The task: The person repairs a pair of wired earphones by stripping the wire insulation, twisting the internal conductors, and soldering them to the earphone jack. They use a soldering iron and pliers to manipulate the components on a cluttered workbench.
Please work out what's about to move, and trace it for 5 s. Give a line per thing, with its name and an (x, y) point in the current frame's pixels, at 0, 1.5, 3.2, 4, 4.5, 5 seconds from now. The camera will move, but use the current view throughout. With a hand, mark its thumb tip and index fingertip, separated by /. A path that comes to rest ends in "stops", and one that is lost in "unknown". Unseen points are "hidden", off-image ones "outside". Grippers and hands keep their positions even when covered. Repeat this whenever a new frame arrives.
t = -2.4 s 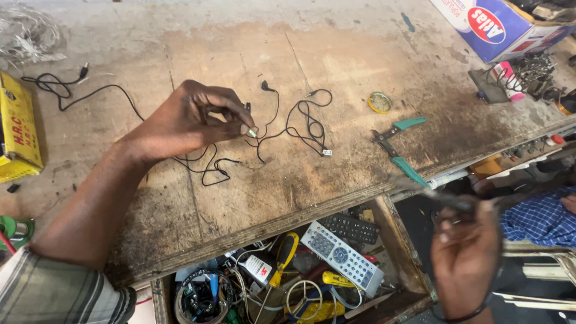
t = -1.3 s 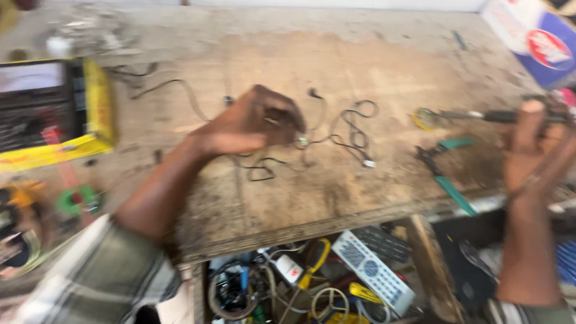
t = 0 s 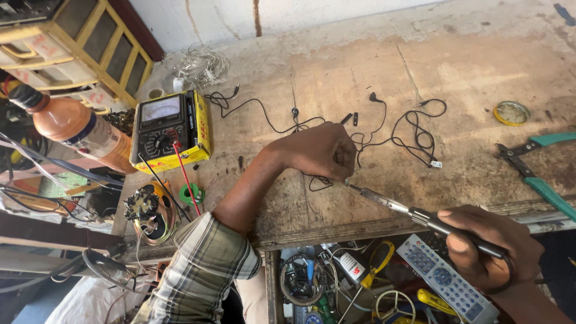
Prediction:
black earphone cable with small green circuit board: (347, 183) (347, 182) (350, 194) (392, 196) (364, 182) (379, 201)
soldering iron with black handle: (425, 218) (424, 217) outside hidden hidden hidden
left hand: (344, 177)/(344, 175) (343, 177)/(346, 173) (339, 194)/(348, 188) (381, 192)/(388, 191) (357, 181)/(361, 178) (370, 200)/(377, 196)
right hand: (451, 235)/(452, 212) (444, 231)/(441, 211) outside unknown

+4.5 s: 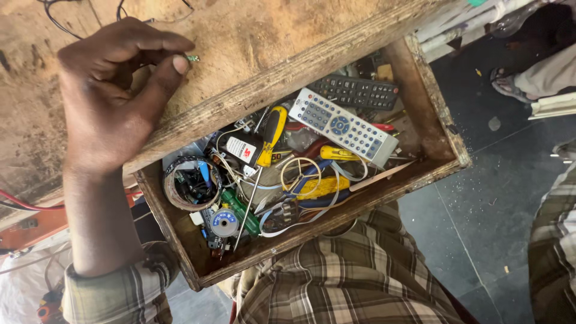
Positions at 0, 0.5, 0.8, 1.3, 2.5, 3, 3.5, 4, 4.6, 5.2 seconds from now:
black earphone cable with small green circuit board: (192, 59) (218, 84) (211, 89) (215, 95) (208, 91) (214, 120) (213, 129) (216, 127) stops
metal tweezers: (382, 176) (382, 176) hidden hidden hidden (444, 145) (297, 120) (290, 137) (286, 138) (290, 134)
left hand: (181, 60)/(182, 52) (204, 87)/(212, 76) (200, 92)/(207, 82) (205, 102)/(206, 83) (212, 105)/(208, 82) (214, 125)/(213, 113) (216, 139)/(205, 127) (217, 139)/(207, 129) stops

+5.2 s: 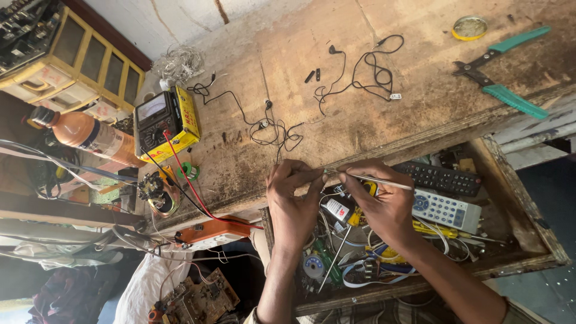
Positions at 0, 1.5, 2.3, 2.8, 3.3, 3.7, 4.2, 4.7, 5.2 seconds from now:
black earphone cable with small green circuit board: (327, 171) (326, 170) (327, 170) (326, 172) (325, 170) (312, 157) (316, 151) (312, 161) (299, 147)
metal tweezers: (373, 180) (370, 181) (372, 181) (354, 207) (371, 200) (462, 112) (567, 12) hidden hidden
left hand: (323, 178)/(321, 172) (321, 179)/(319, 171) (322, 178)/(320, 171) (322, 177)/(319, 170) (323, 176)/(320, 167) (311, 163)/(307, 156) (314, 158)/(313, 147) (309, 163)/(306, 154) (299, 155)/(299, 147)
right hand: (344, 179)/(347, 171) (344, 177)/(346, 170) (343, 177)/(346, 172) (336, 193)/(338, 187) (352, 181)/(354, 174) (429, 117)/(402, 110) outside outside outside

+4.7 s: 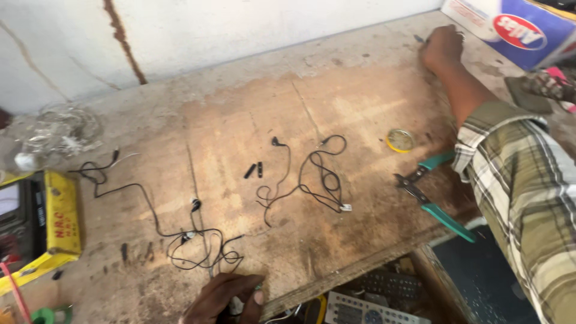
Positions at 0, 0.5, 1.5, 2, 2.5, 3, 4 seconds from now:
black earphone cable with small green circuit board: (263, 284) (256, 290) (266, 295) (265, 295) (267, 299) stops
small blue blade: (421, 40) (427, 73) outside outside outside outside outside
left hand: (259, 288)/(256, 275) (257, 304)/(255, 287) (263, 312)/(262, 295) (265, 311)/(263, 295) (266, 312)/(265, 295) stops
right hand: (415, 41)/(428, 39) (412, 78)/(416, 72) (277, 311)/(270, 303) (286, 302)/(273, 293) (287, 299)/(281, 296) (287, 296)/(281, 293) (284, 307)/(278, 305)

